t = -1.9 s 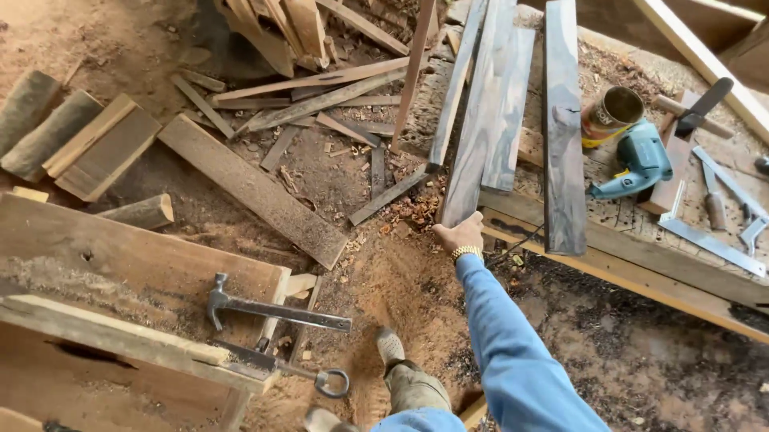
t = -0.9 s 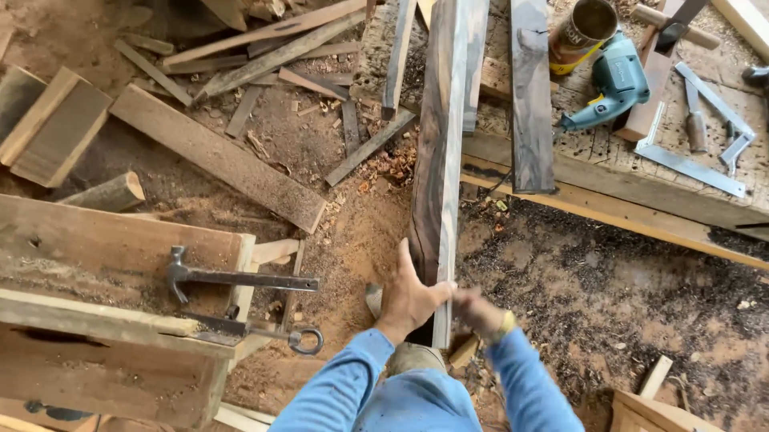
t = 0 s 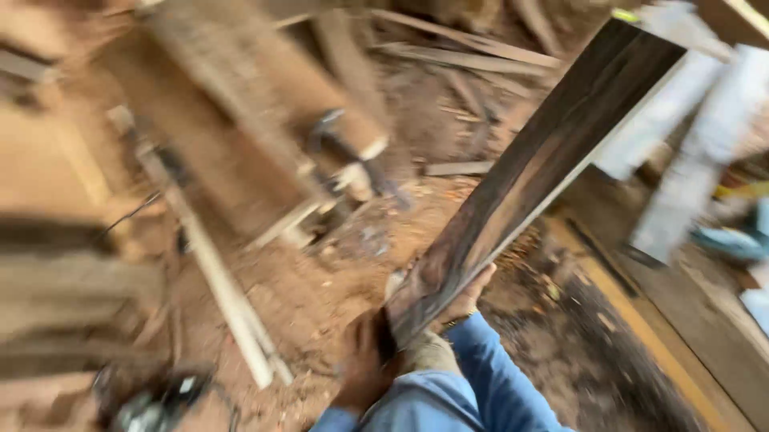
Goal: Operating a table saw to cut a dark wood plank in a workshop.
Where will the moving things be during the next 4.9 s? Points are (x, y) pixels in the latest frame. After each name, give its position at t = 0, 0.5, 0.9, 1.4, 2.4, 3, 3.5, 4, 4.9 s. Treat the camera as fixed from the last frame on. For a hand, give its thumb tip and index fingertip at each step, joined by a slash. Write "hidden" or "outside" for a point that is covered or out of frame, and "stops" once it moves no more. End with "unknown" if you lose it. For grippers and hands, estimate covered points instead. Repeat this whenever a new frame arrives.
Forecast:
dark wood plank: (523, 186) (301, 283) (359, 307) (383, 284) (374, 286) (332, 245) (336, 256) (322, 252) (323, 252)
left hand: (404, 351)/(372, 305) (351, 344)/(327, 316) (378, 325)/(353, 314) (373, 258)/(347, 255) (324, 245)/(302, 246) (270, 229)/(266, 223) (277, 215)/(245, 220) (282, 205)/(252, 213) (277, 196)/(249, 206)
right hand: (495, 266)/(441, 244) (372, 370)/(371, 327) (463, 408)/(457, 387) (488, 397)/(491, 380) (489, 386)/(489, 373) (459, 362)/(459, 367) (455, 370)/(455, 379) (435, 348)/(441, 352) (427, 338)/(437, 350)

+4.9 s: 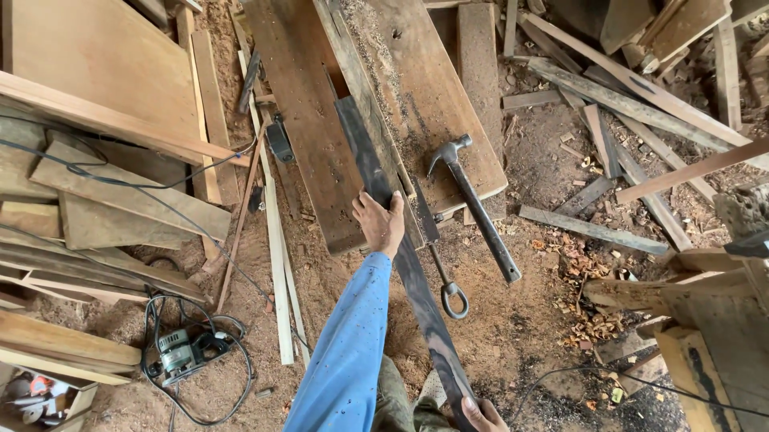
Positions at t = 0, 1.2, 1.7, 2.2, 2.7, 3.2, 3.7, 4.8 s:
dark wood plank: (406, 264) (402, 254) (398, 251) (393, 244) (394, 251) (394, 228) (389, 223) (373, 198)
left hand: (397, 194)/(362, 190) (386, 180)/(359, 181) (382, 176)/(353, 176) (380, 171)/(353, 173) (386, 183)/(353, 186) (416, 234)/(386, 236) (408, 226)/(380, 231) (396, 205)/(365, 207)
right hand: (467, 396)/(469, 410) (461, 376)/(461, 391) (449, 421)/(455, 367) (437, 426)/(441, 361) (458, 402)/(444, 360) (462, 408)/(444, 342) (458, 387)/(434, 331) (451, 357)/(421, 307)

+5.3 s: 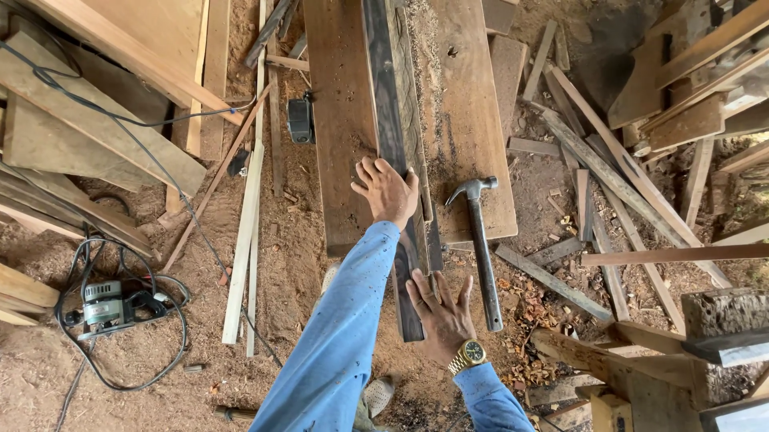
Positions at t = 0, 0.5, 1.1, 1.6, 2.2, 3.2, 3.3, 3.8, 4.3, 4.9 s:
dark wood plank: (392, 154) (390, 132) (392, 120) (396, 108) (398, 94) (399, 149) (391, 158) (384, 108) (378, 90) (380, 102)
left hand: (411, 171)/(379, 164) (410, 148)/(371, 117) (410, 132)/(372, 99) (411, 123)/(374, 89) (411, 107)/(376, 71) (385, 127)/(346, 107) (345, 171)/(307, 160) (325, 227)/(331, 234) (325, 219)/(331, 231) (328, 223)/(335, 236)
right hand: (418, 336)/(410, 279) (420, 307)/(408, 257) (418, 292)/(407, 236) (423, 276)/(408, 224) (416, 268)/(410, 206) (412, 259)/(407, 191) (415, 251)/(402, 185) (408, 235)/(400, 166) (405, 222)/(398, 153) (404, 208)/(398, 139)

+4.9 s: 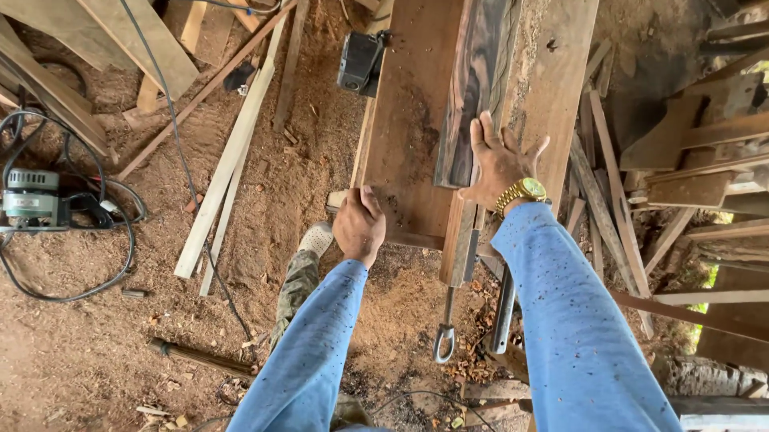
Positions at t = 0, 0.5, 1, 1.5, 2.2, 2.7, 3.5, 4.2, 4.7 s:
dark wood plank: (473, 72) (473, 79) (474, 73) (477, 63) (480, 50) (482, 50) (486, 43) (492, 39) (501, 14)
left hand: (364, 189)/(364, 203) (364, 189)/(363, 200) (365, 190)/(364, 202) (364, 191)/(365, 202) (365, 191)/(365, 202) (365, 193)/(364, 204) (365, 199)/(366, 209) (368, 205)/(366, 208) (365, 209)/(366, 215)
right hand: (457, 199)/(476, 121) (463, 188)/(478, 109) (466, 184)/(480, 103) (470, 171)/(480, 90) (473, 156)/(485, 75) (474, 149)/(486, 65) (484, 136)/(494, 53) (487, 126)/(500, 43) (495, 106)/(511, 21)

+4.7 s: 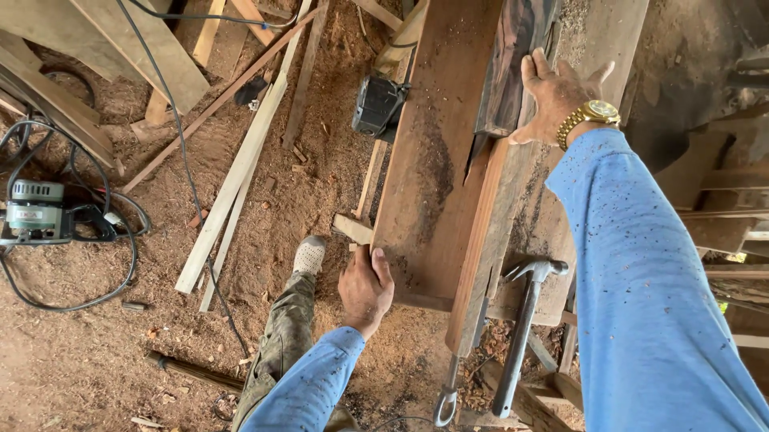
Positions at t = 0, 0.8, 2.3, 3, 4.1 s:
dark wood plank: (517, 54) outside (465, 245) (433, 317) (383, 366)
left hand: (375, 251)/(374, 255) (369, 298)/(364, 299) (439, 213)/(474, 172) outside/(458, 370) (401, 361)/(391, 334)
right hand: (508, 145)/(526, 60) (525, 128)/(548, 38) outside/(503, 373) outside outside

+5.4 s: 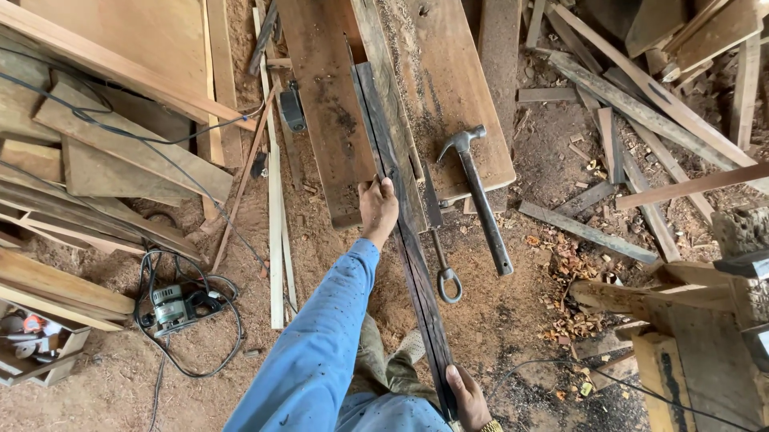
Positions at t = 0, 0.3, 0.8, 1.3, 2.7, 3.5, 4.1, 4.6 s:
dark wood plank: (405, 234) (399, 219) (397, 203) (397, 198) (400, 178) (393, 153) (392, 138) (391, 128)
left hand: (385, 178)/(384, 182) (383, 171)/(383, 176) (378, 157)/(378, 165) (378, 149)/(378, 156) (397, 194)/(397, 202) (395, 174)/(395, 184) (396, 158)/(396, 166) (393, 149)/(393, 160)
right hand: (452, 369)/(445, 368) (450, 360)/(443, 361) (431, 377)/(458, 329) (447, 364)/(429, 319) (440, 356)/(428, 284) (444, 326)/(423, 263) (435, 315)/(423, 245) (448, 294)/(423, 235)

